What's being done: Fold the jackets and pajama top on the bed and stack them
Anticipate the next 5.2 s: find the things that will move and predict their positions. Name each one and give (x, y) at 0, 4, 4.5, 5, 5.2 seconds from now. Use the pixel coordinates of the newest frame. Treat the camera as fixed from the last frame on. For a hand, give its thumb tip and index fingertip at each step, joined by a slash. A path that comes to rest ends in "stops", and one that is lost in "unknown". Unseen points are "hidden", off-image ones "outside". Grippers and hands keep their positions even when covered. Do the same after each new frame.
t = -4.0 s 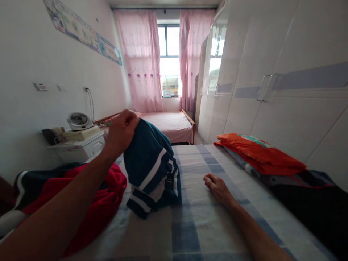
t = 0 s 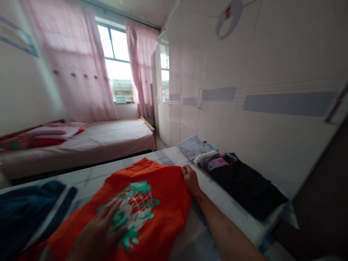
orange top with green print: (133, 210) outside stops
black jacket with purple and red panel: (245, 183) hidden (137, 205) (121, 215) (128, 218)

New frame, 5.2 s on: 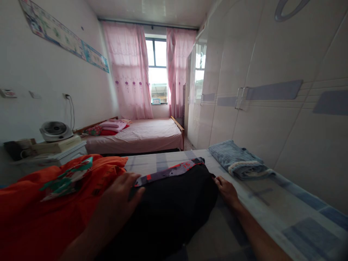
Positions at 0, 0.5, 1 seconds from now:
black jacket with purple and red panel: (166, 204) (170, 197) (165, 180)
left hand: (141, 189)/(141, 176) (155, 172)/(155, 178) (144, 128)/(144, 134)

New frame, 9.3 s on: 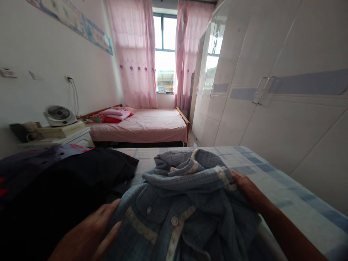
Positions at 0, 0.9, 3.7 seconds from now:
light blue plaid pajama top: (185, 207) (189, 194) (194, 214)
left hand: (123, 216)/(128, 199) (152, 170)/(151, 169) (139, 255)/(151, 235)
right hand: (228, 170)/(221, 171) (215, 145)/(209, 136) (272, 219)/(266, 212)

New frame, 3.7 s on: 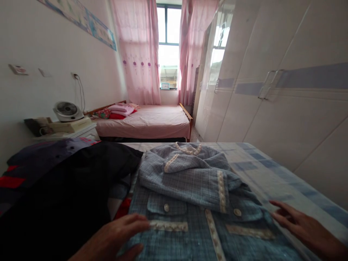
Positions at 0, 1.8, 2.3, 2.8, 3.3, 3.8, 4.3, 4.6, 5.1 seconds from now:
light blue plaid pajama top: (193, 203) (193, 199) (189, 195) (191, 194) (192, 188) (192, 181) (186, 186) (188, 191) (188, 189)
left hand: (143, 236)/(153, 220) (193, 220)/(192, 211) unknown
right hand: (269, 211)/(265, 205) (204, 138)/(196, 142) (208, 193)/(206, 197) (217, 198)/(214, 198) (216, 207)/(213, 193) unknown

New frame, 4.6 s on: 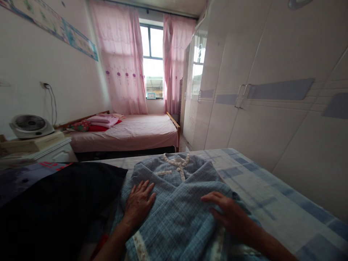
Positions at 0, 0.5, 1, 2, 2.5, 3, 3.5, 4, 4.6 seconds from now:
light blue plaid pajama top: (179, 209) (179, 207) (179, 206) (178, 199) (178, 195) outside outside (201, 208) (194, 204)
left hand: (154, 194)/(154, 184) (174, 257)/(182, 253) (169, 248)/(175, 239) (149, 164)/(144, 161) (153, 157)/(150, 159) outside outside (132, 188)/(132, 171) (133, 182)/(132, 172)
right hand: (215, 211)/(202, 203) (209, 169)/(202, 164) (210, 161)/(209, 157) (198, 159)/(199, 154) (197, 156)/(198, 154) (284, 251)/(275, 244) (267, 223)/(259, 230) (253, 167)/(250, 161) (240, 176)/(239, 170)

